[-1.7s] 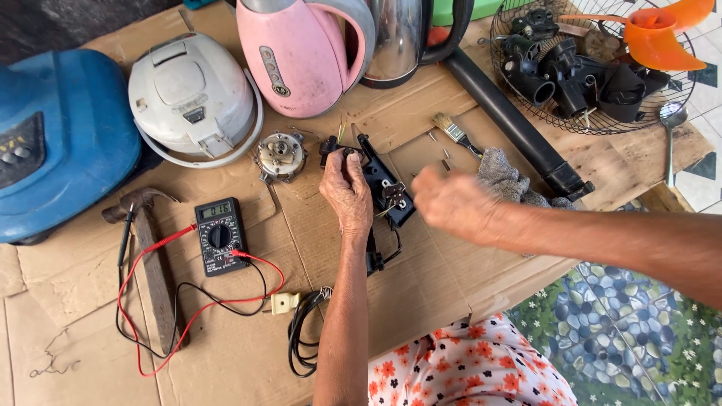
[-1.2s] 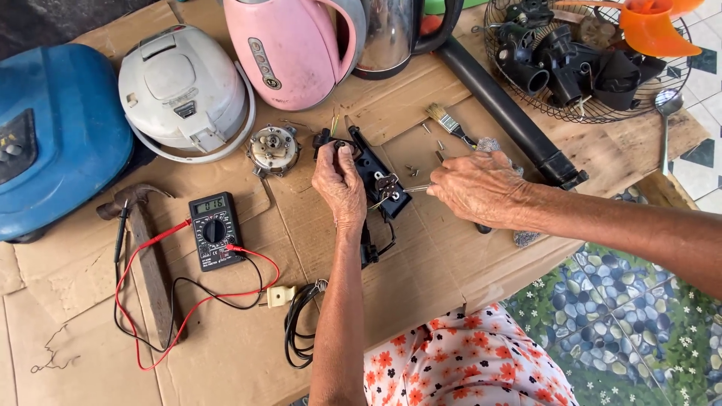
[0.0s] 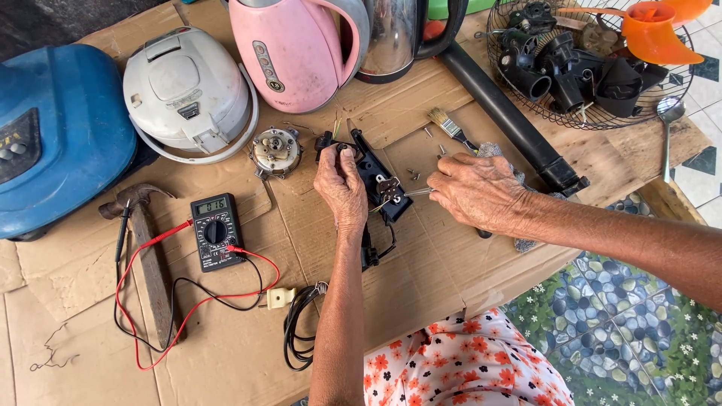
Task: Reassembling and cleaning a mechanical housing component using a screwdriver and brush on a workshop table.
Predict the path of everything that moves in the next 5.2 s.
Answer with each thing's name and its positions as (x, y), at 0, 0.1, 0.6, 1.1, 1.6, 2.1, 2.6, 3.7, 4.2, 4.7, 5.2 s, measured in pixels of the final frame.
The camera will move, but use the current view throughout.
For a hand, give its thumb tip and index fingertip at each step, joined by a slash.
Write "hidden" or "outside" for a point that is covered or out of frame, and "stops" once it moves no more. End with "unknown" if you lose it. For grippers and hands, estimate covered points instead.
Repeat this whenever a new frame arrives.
right hand: (435, 195)/(445, 190) (437, 194)/(446, 190) (434, 195)/(443, 192) (436, 197)/(443, 192) (437, 210)/(435, 211) (431, 220)/(422, 202) (435, 204)/(439, 218) (432, 203)/(431, 203) (440, 202)/(438, 200) (443, 203)/(454, 204) (431, 203)/(428, 200)

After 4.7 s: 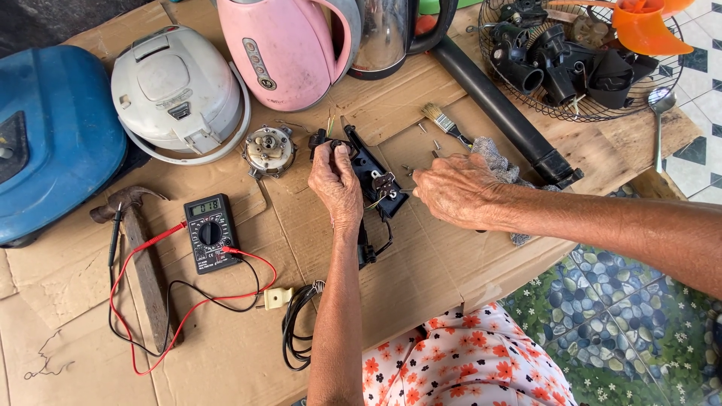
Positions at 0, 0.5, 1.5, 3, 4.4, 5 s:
right hand: (439, 198)/(450, 199) (427, 198)/(424, 195) (432, 199)/(438, 207) (427, 204)/(432, 199) (429, 201)/(435, 198) (444, 198)/(439, 190)

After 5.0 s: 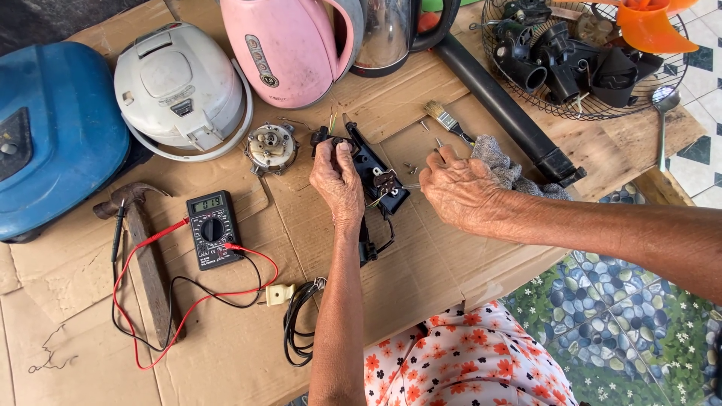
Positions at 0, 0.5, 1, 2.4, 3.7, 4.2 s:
right hand: (445, 196)/(440, 188) (439, 190)/(438, 189) (442, 199)/(432, 188) (439, 195)/(441, 195) (421, 188)/(417, 183) (424, 192)/(425, 192)

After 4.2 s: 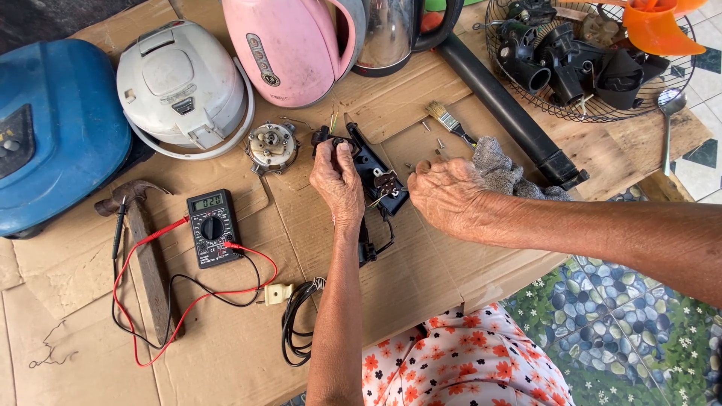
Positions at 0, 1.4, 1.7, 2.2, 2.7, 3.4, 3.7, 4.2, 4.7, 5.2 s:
clear-handled tester screwdriver: hidden (413, 184) (401, 193) (403, 190) (391, 201) (434, 182) (425, 175) (451, 198) (440, 215) (462, 235)
right hand: (425, 193)/(426, 192) (414, 192)/(417, 184) (397, 197)/(403, 190) (395, 192)/(406, 189) (397, 198)/(396, 195) (435, 192)/(441, 187) (426, 184)/(428, 176) (461, 208)/(458, 203) (444, 228)/(444, 212) (390, 188)/(394, 182)

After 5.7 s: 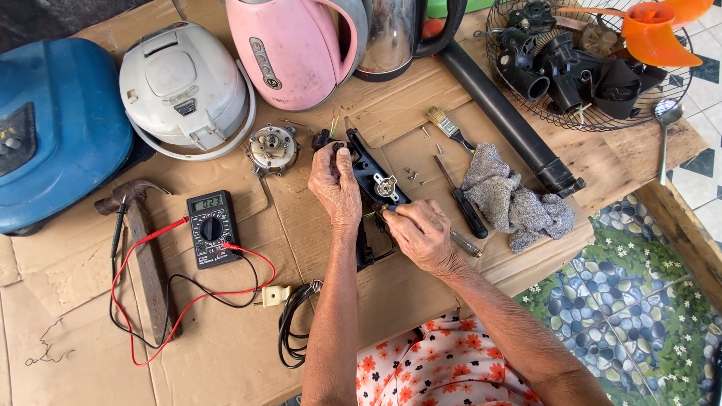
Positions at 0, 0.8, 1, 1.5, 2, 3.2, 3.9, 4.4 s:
small brown rotary switch with wires: (384, 213) (376, 215) (375, 214) (380, 213) (392, 201) (387, 208) stops
left hand: (339, 149)/(342, 145) (346, 147)/(344, 141) (349, 149)/(344, 143) (359, 156)/(346, 151) (359, 158)/(346, 154) (353, 153)/(345, 147) (358, 159)/(347, 152) (345, 163)/(335, 147)
right hand: (390, 216)/(384, 215) (383, 222)/(377, 223) (382, 222)/(375, 225) (385, 220)/(379, 222) (393, 202)/(397, 200) (393, 211)/(395, 208) stops

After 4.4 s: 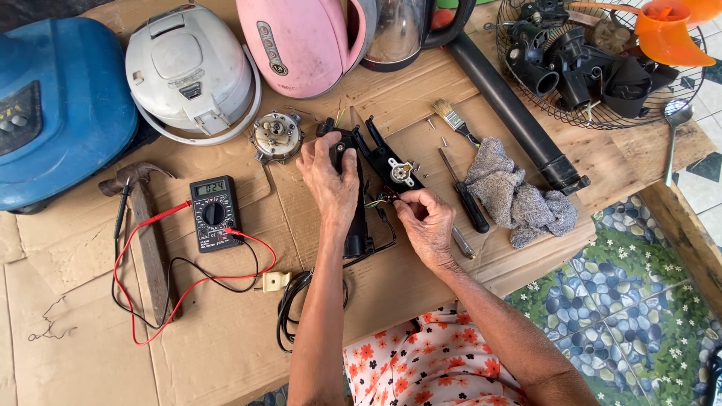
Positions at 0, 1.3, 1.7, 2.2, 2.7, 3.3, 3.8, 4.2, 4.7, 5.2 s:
black housing cover with white dial: (389, 164) (389, 164) (396, 165) (394, 166) (407, 149) (426, 113) (412, 141) (396, 162) stops
left hand: (350, 152)/(340, 135) (373, 254)/(368, 243) (372, 273)/(372, 265) (365, 277)/(363, 268) (363, 278)/(360, 266) (374, 282)/(369, 273) (379, 254)/(358, 232) (378, 239)/(346, 212) (374, 246)/(342, 220) (377, 243)/(342, 220)
right hand: (396, 200)/(400, 198) (417, 198)/(433, 177) (402, 207)/(430, 190) (406, 204)/(430, 186) (415, 180)/(451, 160) (433, 146)/(481, 127) (415, 183)/(451, 161) (399, 193)/(426, 185) (402, 198)/(426, 189) (401, 219)/(423, 189)

